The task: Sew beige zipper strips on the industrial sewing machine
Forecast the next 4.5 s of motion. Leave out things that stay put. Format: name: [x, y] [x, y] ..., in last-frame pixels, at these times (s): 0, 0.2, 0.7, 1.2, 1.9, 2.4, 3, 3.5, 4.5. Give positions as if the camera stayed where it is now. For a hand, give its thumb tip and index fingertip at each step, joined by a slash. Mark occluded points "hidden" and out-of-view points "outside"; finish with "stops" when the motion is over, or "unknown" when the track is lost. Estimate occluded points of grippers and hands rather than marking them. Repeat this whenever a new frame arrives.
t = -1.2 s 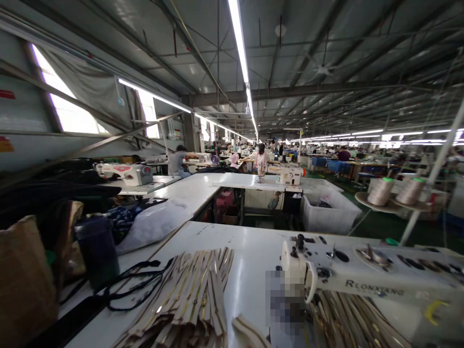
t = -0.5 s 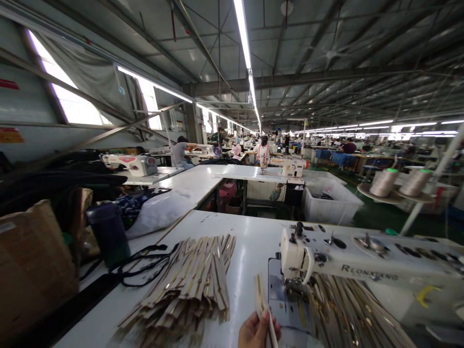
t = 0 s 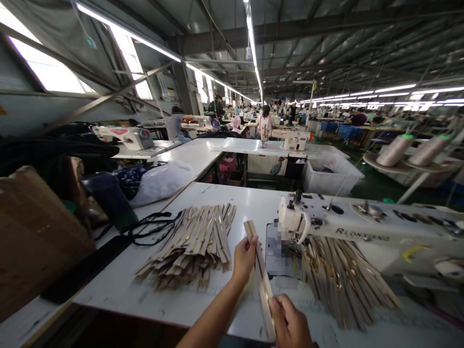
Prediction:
beige zipper strip: [262, 276] [273, 257] [278, 266] [279, 268] [282, 252] [281, 253] [280, 254] [281, 256] [285, 256]
left hand: [260, 235]/[260, 244] [262, 229]/[262, 232] [278, 260]/[279, 261] [277, 260]/[282, 261] [280, 242]/[283, 248] [279, 242]/[282, 248] [279, 242]/[283, 248] [280, 242]/[283, 248] [283, 268]/[290, 263]

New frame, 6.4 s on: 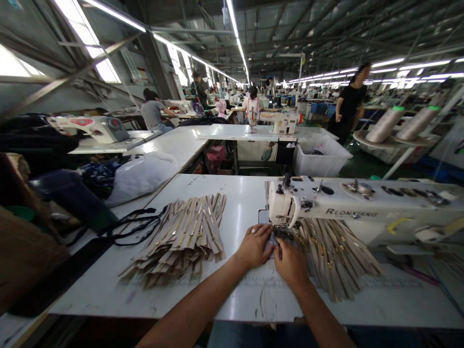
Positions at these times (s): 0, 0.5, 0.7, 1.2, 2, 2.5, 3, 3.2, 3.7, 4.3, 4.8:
beige zipper strip: [273, 227] [269, 222] [268, 222] [251, 231] [275, 271] [281, 283] [282, 291] stops
left hand: [273, 247]/[275, 229] [272, 247]/[275, 229] [272, 246]/[274, 228] [256, 261]/[257, 261] [268, 241]/[273, 243] [271, 236]/[274, 236] [273, 247]/[280, 242] [273, 247]/[280, 242] [274, 244]/[279, 243] [274, 241]/[281, 240] [275, 242]/[279, 243]
right hand: [278, 247]/[275, 239] [279, 248]/[271, 241] [278, 248]/[270, 241] [277, 248]/[270, 241] [279, 246]/[273, 247] [278, 245]/[275, 241] stops

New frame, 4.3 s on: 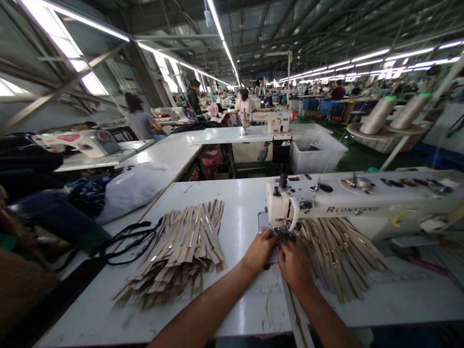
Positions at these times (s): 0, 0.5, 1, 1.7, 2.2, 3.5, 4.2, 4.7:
beige zipper strip: [290, 295] [291, 296] [290, 296] [289, 291] [285, 281] [275, 260] [187, 215] hidden
left hand: [277, 244]/[283, 241] [278, 245]/[282, 245] [279, 245]/[285, 243] [278, 246]/[285, 245] [277, 247]/[280, 248] [273, 245]/[276, 245] [179, 224]/[189, 219] [176, 225]/[173, 223]
right hand: [283, 249]/[279, 243] [283, 248]/[278, 243] [284, 252]/[280, 246] [289, 267]/[282, 258] [287, 255]/[280, 253] [281, 251]/[275, 245] stops

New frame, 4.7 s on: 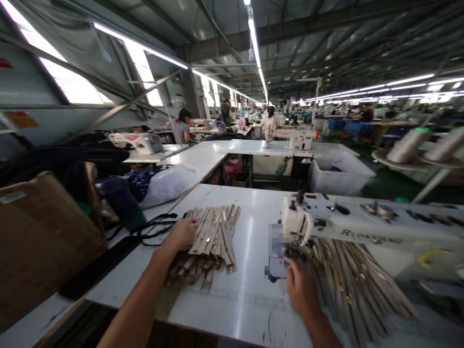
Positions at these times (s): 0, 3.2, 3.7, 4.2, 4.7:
beige zipper strip: hidden [267, 275] [281, 265] stops
left hand: [200, 219]/[197, 217] [263, 236]/[265, 241] [276, 252]/[280, 253] [280, 257]/[284, 257] [279, 255]/[283, 256]

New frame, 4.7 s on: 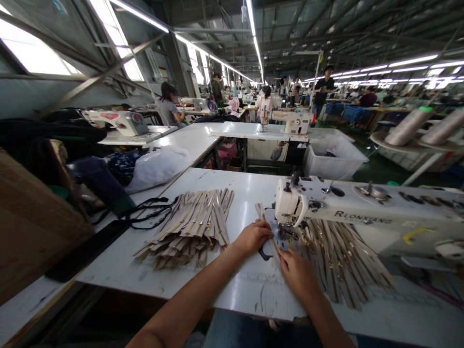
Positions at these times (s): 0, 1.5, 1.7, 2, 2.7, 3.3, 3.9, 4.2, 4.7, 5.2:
beige zipper strip: [274, 247] [280, 238] [279, 238] [279, 238] [282, 248] [282, 240] [279, 230] [278, 227] [278, 225] [268, 236]
left hand: [271, 235]/[275, 236] [278, 231]/[279, 231] [277, 232]/[279, 230] [277, 239]/[279, 229] [280, 249]/[284, 247] [280, 246]/[284, 244] [278, 244]/[281, 229] [278, 244]/[281, 227] [278, 243]/[280, 226] [267, 254]/[273, 253]
right hand: [284, 256]/[277, 248] [285, 249]/[281, 241] [285, 249]/[280, 241] [285, 248]/[280, 241] [288, 259]/[282, 258] [285, 252]/[282, 254] [282, 244]/[280, 234] [283, 245]/[279, 238] [283, 245]/[279, 238] [294, 243]/[286, 234]

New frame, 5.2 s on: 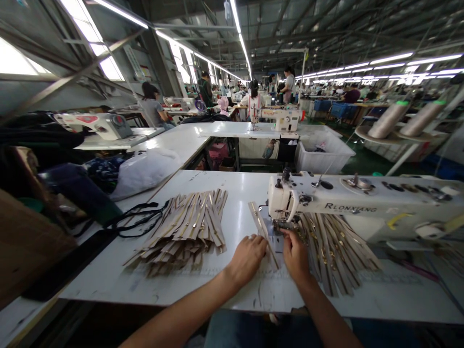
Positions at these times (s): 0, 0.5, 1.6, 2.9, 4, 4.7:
beige zipper strip: [263, 234] [264, 237] [270, 266] [282, 280] [280, 283] [279, 282]
left hand: [263, 251]/[269, 249] [269, 251]/[271, 253] [268, 227]/[263, 229] [274, 237]/[271, 238] [276, 239]/[276, 237] [274, 241]/[279, 236]
right hand: [288, 238]/[280, 230] [290, 237]/[282, 231] [289, 237]/[281, 232] [279, 240]/[274, 238] stops

